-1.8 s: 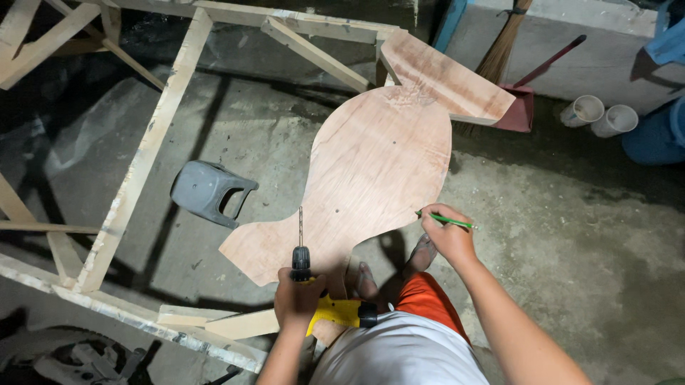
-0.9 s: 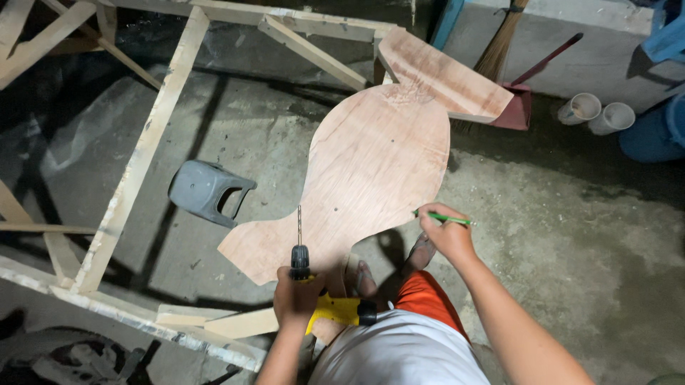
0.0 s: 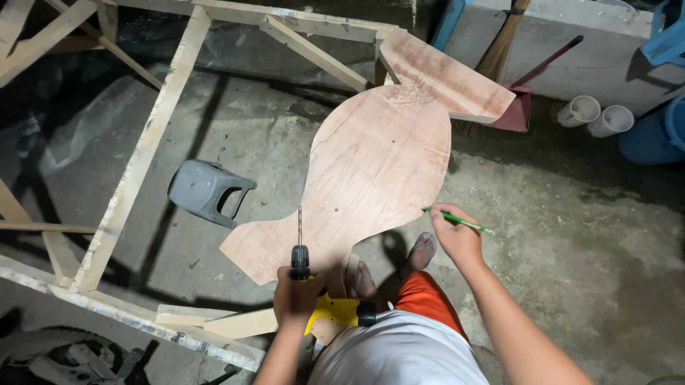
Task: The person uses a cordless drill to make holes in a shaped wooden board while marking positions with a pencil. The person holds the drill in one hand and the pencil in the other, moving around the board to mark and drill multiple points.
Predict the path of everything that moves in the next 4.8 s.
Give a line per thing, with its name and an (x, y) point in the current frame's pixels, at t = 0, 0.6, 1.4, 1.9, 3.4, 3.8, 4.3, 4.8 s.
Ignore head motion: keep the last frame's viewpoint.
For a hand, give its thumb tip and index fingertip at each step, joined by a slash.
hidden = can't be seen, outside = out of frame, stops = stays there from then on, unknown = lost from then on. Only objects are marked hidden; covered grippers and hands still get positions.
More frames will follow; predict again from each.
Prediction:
green pencil: (458, 220) (440, 223) (438, 228) (442, 224) (415, 242) (411, 241) (444, 228) (442, 233)
right hand: (435, 211)/(431, 210) (421, 219)/(417, 217) (420, 222)/(415, 219) (423, 223)/(418, 219) (394, 235)/(393, 232) (393, 232)/(390, 229) (415, 229)/(410, 225) (418, 226)/(416, 225)

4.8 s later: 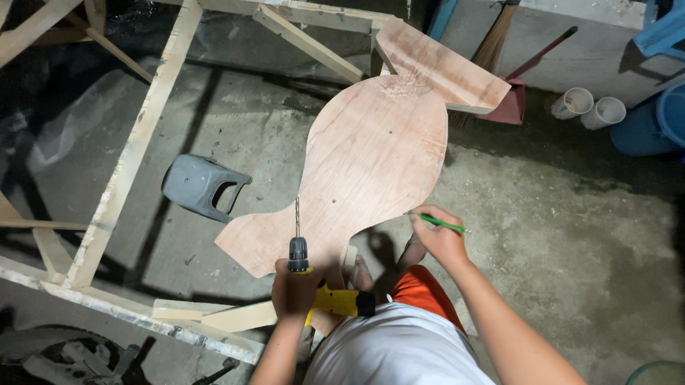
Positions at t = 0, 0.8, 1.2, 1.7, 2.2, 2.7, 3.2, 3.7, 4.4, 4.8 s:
green pencil: (439, 222) (407, 228) (457, 211) (437, 223) (415, 225) (415, 226) (415, 223) (402, 250) (426, 226) (450, 222)
right hand: (415, 217)/(413, 216) (394, 223)/(389, 221) (429, 202)/(425, 201) (411, 217)/(409, 210) (398, 222)/(394, 219) (397, 223)/(394, 222) (397, 221)/(392, 217) (379, 242)/(377, 245) (405, 223)/(402, 215) (426, 215)/(424, 212)

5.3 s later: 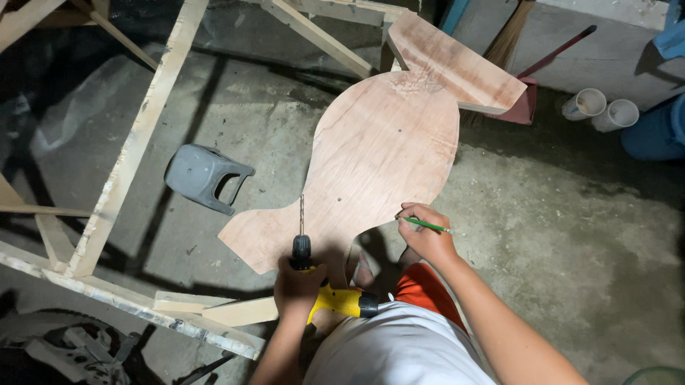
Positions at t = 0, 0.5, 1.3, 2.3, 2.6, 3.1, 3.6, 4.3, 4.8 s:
green pencil: (424, 224) (421, 222) (420, 223) (421, 227) (420, 228) (419, 228) (413, 231) (404, 236) (402, 237)
right hand: (403, 221)/(402, 220) (401, 221)/(399, 221) (402, 221)/(399, 222) (401, 223)/(399, 222) (399, 222)/(397, 221) (398, 222)/(397, 221) (393, 224)/(392, 224) (383, 231)/(382, 229) (381, 232)/(379, 230)

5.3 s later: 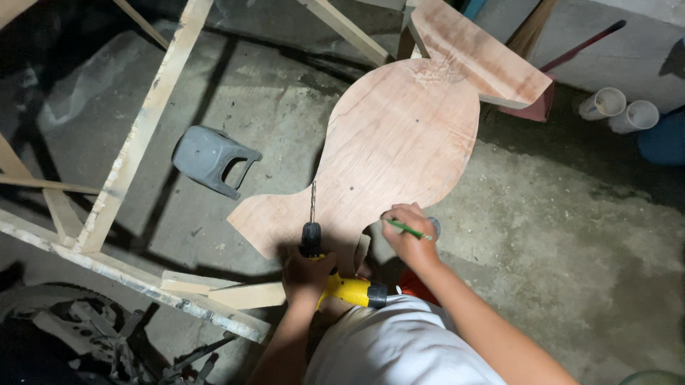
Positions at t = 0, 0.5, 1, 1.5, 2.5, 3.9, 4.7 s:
green pencil: (406, 228) (395, 234) (393, 236) (389, 240) (396, 239) (387, 243) (433, 230)
right hand: (384, 222)/(385, 222) (373, 229)/(375, 228) (370, 232)/(371, 231) (365, 238)/(366, 234) (371, 236)/(373, 234) (362, 243)/(364, 240) (411, 218)/(411, 215)

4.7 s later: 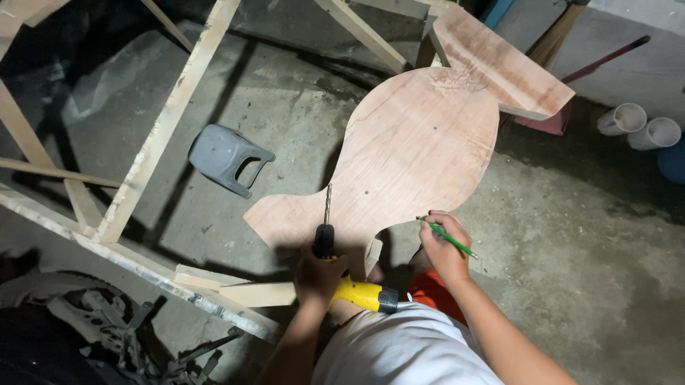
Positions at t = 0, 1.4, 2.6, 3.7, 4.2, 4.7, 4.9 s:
green pencil: (448, 237) (427, 237) (427, 240) (554, 127) (511, 76) (473, 77) (470, 77)
right hand: (426, 224)/(426, 221) (405, 227)/(404, 227) (391, 238)/(390, 240) (508, 122)/(501, 123) (475, 85)/(471, 80) (447, 89)/(443, 91) (447, 91)/(442, 94)

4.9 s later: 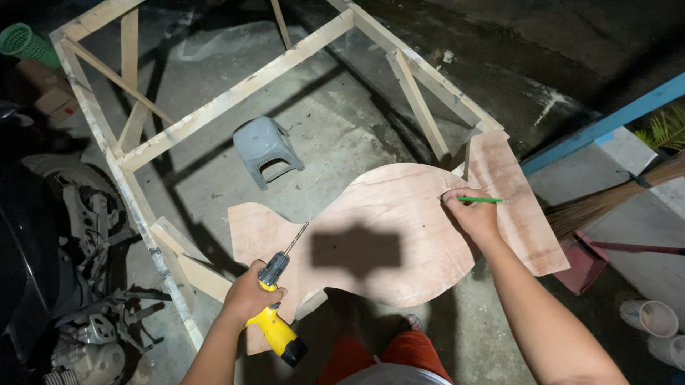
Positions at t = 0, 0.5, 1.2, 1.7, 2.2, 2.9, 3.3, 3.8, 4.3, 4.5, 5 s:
green pencil: (475, 199) (477, 200) (542, 201) (480, 197) (478, 197) (477, 196) (478, 197) (477, 197) (482, 196) (485, 196) (478, 195)
right hand: (450, 199)/(445, 199) (452, 200)/(447, 198) (503, 192)/(502, 186) (453, 194)/(448, 194) (451, 196)/(447, 196) (452, 195)/(448, 195) (455, 200)/(450, 199) (451, 200)/(448, 194) (455, 200)/(452, 196) (456, 197)/(455, 192) (450, 195)/(449, 190)

